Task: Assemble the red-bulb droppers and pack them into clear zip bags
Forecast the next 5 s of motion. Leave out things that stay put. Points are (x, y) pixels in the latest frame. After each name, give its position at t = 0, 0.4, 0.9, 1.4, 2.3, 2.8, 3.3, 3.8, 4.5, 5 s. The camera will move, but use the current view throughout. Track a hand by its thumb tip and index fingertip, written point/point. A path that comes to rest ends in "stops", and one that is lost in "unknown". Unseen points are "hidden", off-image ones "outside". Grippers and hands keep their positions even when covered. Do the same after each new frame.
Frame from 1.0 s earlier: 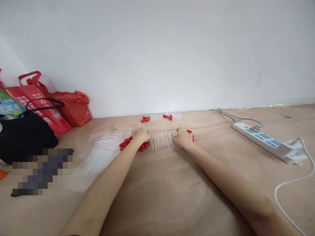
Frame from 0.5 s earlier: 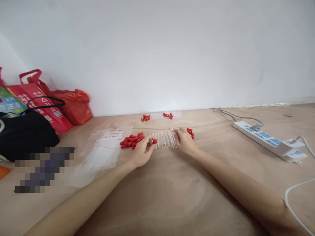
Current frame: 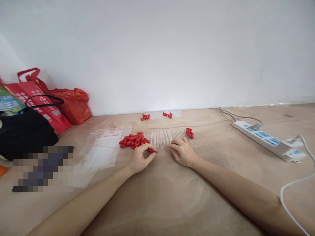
red rubber bulb: (152, 151) (156, 150) (155, 150) (157, 152) (157, 155) (159, 156) (156, 154) (156, 155) (155, 154) (157, 157)
clear glass dropper tube: (164, 148) (163, 149) (163, 150) (162, 152) (163, 155) (164, 156) (165, 153) (165, 154) (163, 153) (165, 156)
left hand: (156, 153)/(156, 153) (156, 150)/(158, 149) (156, 150)/(157, 153) (158, 153)/(159, 155) (159, 155)/(159, 156) (160, 156)/(160, 157) (160, 155)/(160, 154) (160, 157)/(160, 157) (160, 154)/(158, 156) (160, 159)/(160, 157)
right hand: (171, 149)/(166, 147) (167, 151)/(163, 149) (167, 152)/(162, 150) (167, 153)/(162, 152) (166, 155)/(166, 160) (167, 156)/(167, 160) (168, 153)/(165, 152) (170, 155)/(167, 157) stops

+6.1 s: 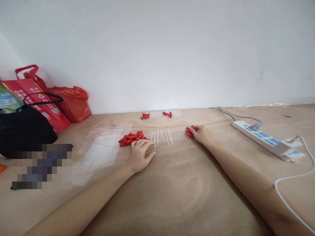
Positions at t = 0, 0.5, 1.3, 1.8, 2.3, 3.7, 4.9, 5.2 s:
red rubber bulb: (188, 130) (186, 126) (167, 150) (169, 147) (168, 148) (169, 151) (170, 151) (171, 148)
clear glass dropper tube: hidden hidden (153, 139) (160, 148) (160, 148) (163, 152) (163, 153) (163, 150)
left hand: (154, 152)/(155, 145) (151, 147)/(150, 145) (152, 136)/(148, 138) (154, 147)/(156, 149) (154, 149)/(158, 149) (159, 152)/(162, 154) stops
right hand: (190, 128)/(191, 129) (188, 128)/(187, 128) (166, 153)/(166, 151) (171, 148)/(167, 146) (171, 150)/(164, 148) (169, 154)/(166, 154) (168, 155)/(167, 154) (167, 154)/(166, 149)

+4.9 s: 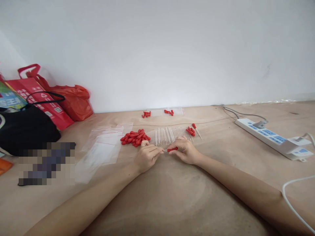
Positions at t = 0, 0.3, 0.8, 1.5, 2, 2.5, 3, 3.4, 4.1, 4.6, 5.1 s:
red rubber bulb: (172, 149) (173, 146) (184, 120) (193, 126) hidden hidden hidden hidden hidden hidden hidden
clear glass dropper tube: (165, 151) (164, 148) (177, 134) (198, 134) hidden hidden hidden hidden hidden hidden hidden
red rubber bulb: hidden hidden hidden hidden (188, 129) (174, 136) (170, 143) (170, 145) (169, 150) (170, 151) (173, 147)
clear glass dropper tube: hidden hidden hidden hidden hidden (158, 134) (159, 148) (162, 145) (165, 150) (165, 151) (164, 148)
left hand: (162, 151)/(164, 152) (162, 150)/(164, 151) (160, 147)/(161, 142) (160, 147)/(157, 143) (160, 135)/(155, 136) (158, 134)/(154, 137) (157, 148)/(158, 148) (158, 147)/(162, 146) (160, 150)/(165, 150) (159, 151)/(166, 151) (161, 149)/(161, 149)
right hand: (169, 153)/(168, 152) (169, 152)/(167, 147) (181, 126)/(178, 122) (193, 128)/(195, 127) (188, 132)/(192, 133) (176, 137)/(179, 139) (172, 146)/(166, 143) (172, 147)/(166, 145) (170, 151)/(165, 151) (169, 154)/(167, 154) (170, 151)/(169, 148)

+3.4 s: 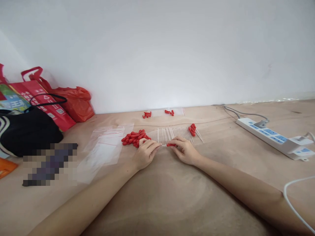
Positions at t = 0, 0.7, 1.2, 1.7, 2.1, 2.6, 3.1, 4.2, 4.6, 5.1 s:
red rubber bulb: (170, 145) (170, 150) (170, 152) (174, 147) (173, 150) (171, 151) (172, 143) (195, 126) hidden hidden
clear glass dropper tube: (162, 146) (165, 150) (165, 152) (165, 149) (164, 151) (164, 151) (165, 147) (196, 136) stops
red rubber bulb: hidden hidden hidden hidden hidden hidden hidden hidden (192, 129) (169, 150)
left hand: (158, 147)/(162, 146) (160, 151)/(166, 150) (160, 151)/(167, 152) (161, 150)/(162, 149) (162, 151)/(162, 153) (163, 152)/(162, 154) (161, 149)/(162, 152) (158, 145)/(158, 145) (159, 135)/(156, 136) (158, 132)/(155, 134)
right hand: (173, 147)/(166, 146) (171, 151)/(166, 151) (170, 155)/(167, 155) (171, 151)/(169, 148) (170, 153)/(168, 152) (168, 155)/(167, 153) (169, 147)/(170, 144) (191, 129)/(193, 128) (190, 129)/(191, 130) (173, 152)/(171, 149)

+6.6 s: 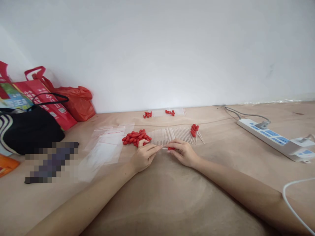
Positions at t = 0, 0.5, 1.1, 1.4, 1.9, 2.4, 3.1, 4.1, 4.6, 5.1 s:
red rubber bulb: (170, 149) (169, 152) (172, 155) (173, 154) (173, 151) (184, 125) (197, 127) stops
clear glass dropper tube: (164, 148) (164, 152) (165, 153) (165, 154) (165, 150) (175, 138) (201, 135) stops
red rubber bulb: hidden hidden hidden hidden hidden hidden hidden (193, 130) (174, 151) (176, 151)
left hand: (155, 150)/(163, 149) (156, 152)/(165, 151) (157, 154)/(167, 152) (159, 154)/(168, 153) (161, 153)/(166, 149) (159, 149)/(159, 138) (161, 150)/(162, 140) (160, 149)/(159, 148) (168, 134)/(165, 134) (172, 132)/(165, 131)
right hand: (169, 151)/(163, 148) (170, 155)/(164, 153) (169, 158)/(167, 156) (169, 157)/(166, 156) (169, 155)/(166, 151) (181, 128)/(180, 121) (200, 127)/(200, 124) (192, 134)/(197, 134) (178, 152)/(181, 151) (170, 159)/(174, 156)

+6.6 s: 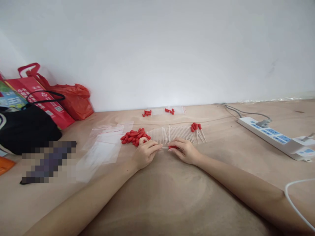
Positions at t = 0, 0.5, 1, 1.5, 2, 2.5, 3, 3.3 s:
red rubber bulb: (172, 147) (171, 150) (172, 151) (171, 141) (198, 115) (201, 125) hidden hidden
clear glass dropper tube: (165, 147) (165, 150) (165, 151) (164, 145) (197, 129) (202, 133) hidden hidden
left hand: (159, 148)/(163, 148) (160, 150)/(164, 151) (161, 151)/(167, 151) (163, 148)/(165, 146) (162, 147)/(162, 141) (162, 148)/(163, 145) (163, 147)/(164, 145) (161, 143)/(160, 142)
right hand: (171, 150)/(167, 149) (170, 153)/(167, 152) (168, 154)/(167, 153) (169, 148)/(169, 139) (195, 118)/(195, 113) (200, 124)/(200, 123) (193, 128)/(195, 128) (192, 130)/(194, 130)

